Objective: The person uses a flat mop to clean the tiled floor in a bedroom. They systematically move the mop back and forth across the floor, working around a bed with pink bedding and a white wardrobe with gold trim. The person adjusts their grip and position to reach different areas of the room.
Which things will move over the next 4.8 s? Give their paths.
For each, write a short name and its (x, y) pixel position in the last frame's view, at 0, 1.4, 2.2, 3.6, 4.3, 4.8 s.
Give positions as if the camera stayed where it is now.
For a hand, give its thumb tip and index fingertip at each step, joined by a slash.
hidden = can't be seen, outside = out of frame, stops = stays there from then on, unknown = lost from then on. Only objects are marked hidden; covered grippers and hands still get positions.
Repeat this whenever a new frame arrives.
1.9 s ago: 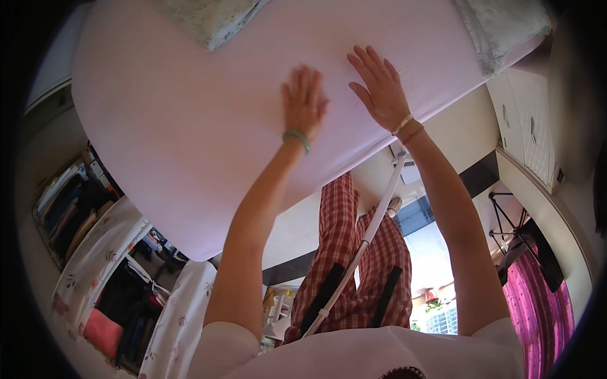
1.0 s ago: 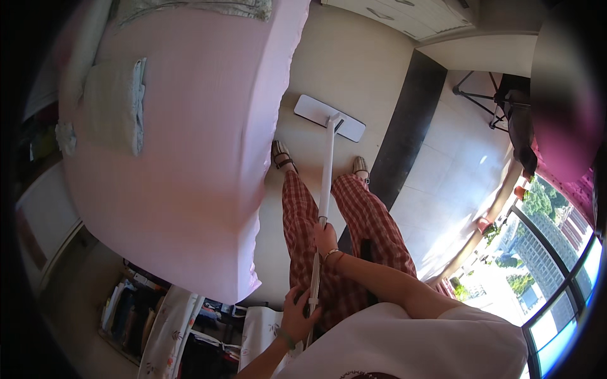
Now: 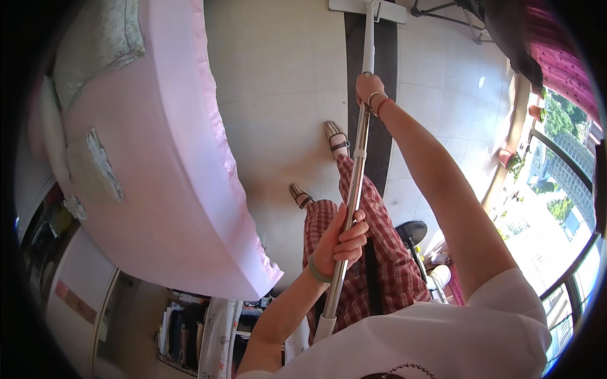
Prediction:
white flat mop with metal handle: (366, 90) (290, 198) (277, 254) (264, 262) (246, 256) (273, 263)
left hand: (341, 206)/(358, 220) (311, 281)/(322, 293) (302, 329)/(311, 337) (305, 325)/(314, 336) (300, 317)/(309, 327) (313, 329)/(322, 338)
right hand: (361, 77)/(357, 85) (309, 154)/(312, 161) (290, 236)/(296, 238) (279, 249)/(286, 248) (270, 234)/(277, 232) (295, 245)/(302, 243)

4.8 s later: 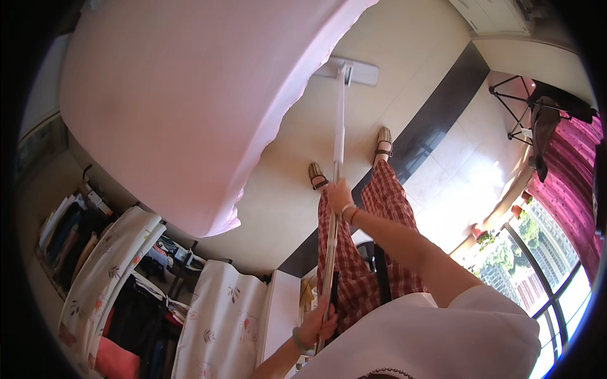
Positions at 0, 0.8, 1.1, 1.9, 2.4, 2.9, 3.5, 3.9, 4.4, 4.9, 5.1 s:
white flat mop with metal handle: (338, 168) (389, 79) (333, 153) (413, 84) (480, 93) (458, 119) (323, 212) (397, 166) (403, 189) (326, 223) (372, 210)
left hand: (322, 298)/(330, 315) (378, 179)/(384, 201) (322, 282)/(329, 299) (390, 190)/(391, 216) (467, 140)/(461, 158) (423, 183)/(418, 205) (258, 319)/(257, 337) (338, 259)/(328, 278) (343, 272)/(332, 289) (275, 336)/(270, 350) (314, 311)/(308, 325)
right hand: (328, 180)/(335, 183) (379, 75)/(380, 82) (324, 162)/(330, 169) (394, 92)/(396, 100) (462, 94)/(457, 97) (438, 119)/(435, 125) (303, 217)/(306, 223) (378, 164)/(375, 171) (382, 185)/(377, 190) (307, 226)/(303, 231) (354, 209)/(350, 216)

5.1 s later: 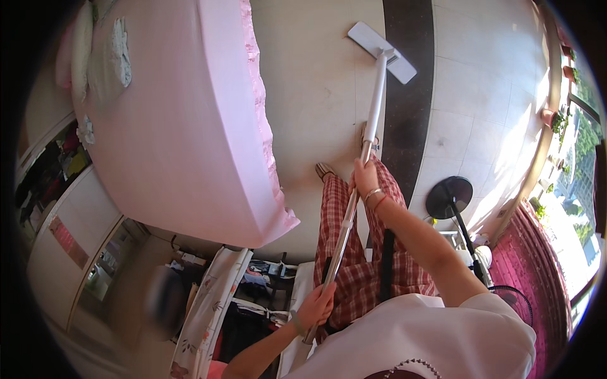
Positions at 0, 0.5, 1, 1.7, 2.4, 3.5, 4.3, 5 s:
white flat mop with metal handle: (366, 150) (332, 168) (313, 259) (287, 186) (316, 262) (314, 264) (328, 203) (308, 269)
left hand: (332, 286)/(330, 302) (315, 284)/(322, 293) (312, 338)/(318, 346) (305, 270)/(315, 281) (321, 339)/(328, 349) (313, 336)/(318, 346) (326, 266)/(331, 280) (296, 331)/(299, 339)
right hand: (356, 159)/(356, 167) (334, 171)/(337, 176) (312, 265)/(318, 267) (294, 168)/(300, 172) (318, 272)/(325, 272) (316, 269)/(324, 269) (328, 168)/(331, 171) (307, 271)/(312, 273)

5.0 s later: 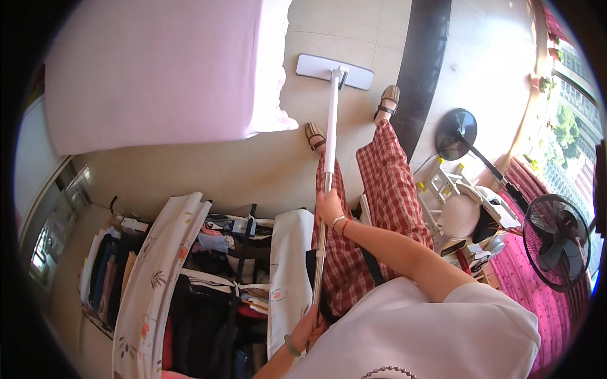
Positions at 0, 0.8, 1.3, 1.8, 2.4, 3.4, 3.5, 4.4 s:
white flat mop with metal handle: (328, 180) (367, 76) (362, 100) (347, 161) (436, 25) (327, 183) (326, 185) (381, 145)
left hand: (314, 305)/(320, 321) (363, 212)/(369, 237) (350, 240)/(358, 261) (333, 295)/(340, 312) (440, 75)/(445, 101) (275, 298)/(278, 314) (274, 298)/(279, 315) (320, 244)/(315, 264)
right hand: (320, 191)/(326, 196) (355, 87)/(361, 94) (350, 112)/(354, 117) (335, 177)/(343, 180) (423, 12)/(421, 17) (315, 188)/(318, 195) (312, 192)/(316, 198) (364, 145)/(363, 150)

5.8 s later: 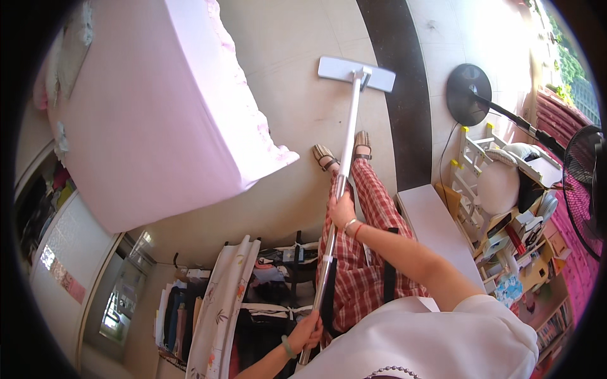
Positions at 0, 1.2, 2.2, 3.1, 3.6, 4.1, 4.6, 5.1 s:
white flat mop with metal handle: (340, 183) (384, 106) (390, 110) (392, 134) (328, 217) (382, 142) (371, 170) (367, 167)
left hand: (314, 311)/(319, 328) (353, 222)/(354, 244) (363, 213)/(367, 234) (347, 251)/(344, 268) (281, 324)/(278, 336) (325, 254)/(321, 269) (322, 299)/(320, 315) (366, 169)/(356, 173)
right hand: (332, 195)/(339, 198) (374, 104)/(372, 114) (384, 94)/(382, 103) (378, 136)/(378, 142) (313, 225)/(314, 228) (366, 143)/(366, 149) (358, 181)/(359, 189) (383, 159)/(383, 171)

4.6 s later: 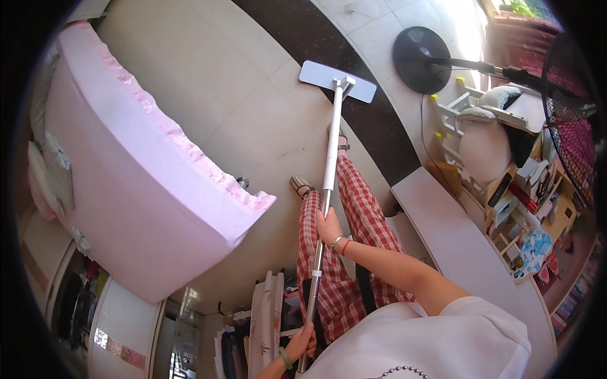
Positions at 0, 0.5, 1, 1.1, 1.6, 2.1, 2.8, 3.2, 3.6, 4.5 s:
white flat mop with metal handle: (326, 197) (322, 195) (314, 186) (313, 186) (313, 187) (312, 197) (310, 173) (291, 134) (287, 192) (304, 153)
left hand: (312, 323)/(315, 336) (318, 200)/(315, 203) (314, 182)/(313, 198) (312, 180)/(312, 197) (312, 172)/(312, 182) (306, 176)/(314, 183) (314, 276)/(322, 278) (303, 271)/(321, 276) (293, 309)/(302, 320) (311, 272)/(318, 286)
right hand: (317, 211)/(323, 216) (332, 183)/(338, 193) (285, 75)/(275, 68) (287, 74)/(275, 67) (288, 76)/(275, 71) (294, 87)/(298, 84) (304, 134)/(309, 136) (284, 104)/(291, 107) (281, 170)/(291, 174) (297, 122)/(307, 126)

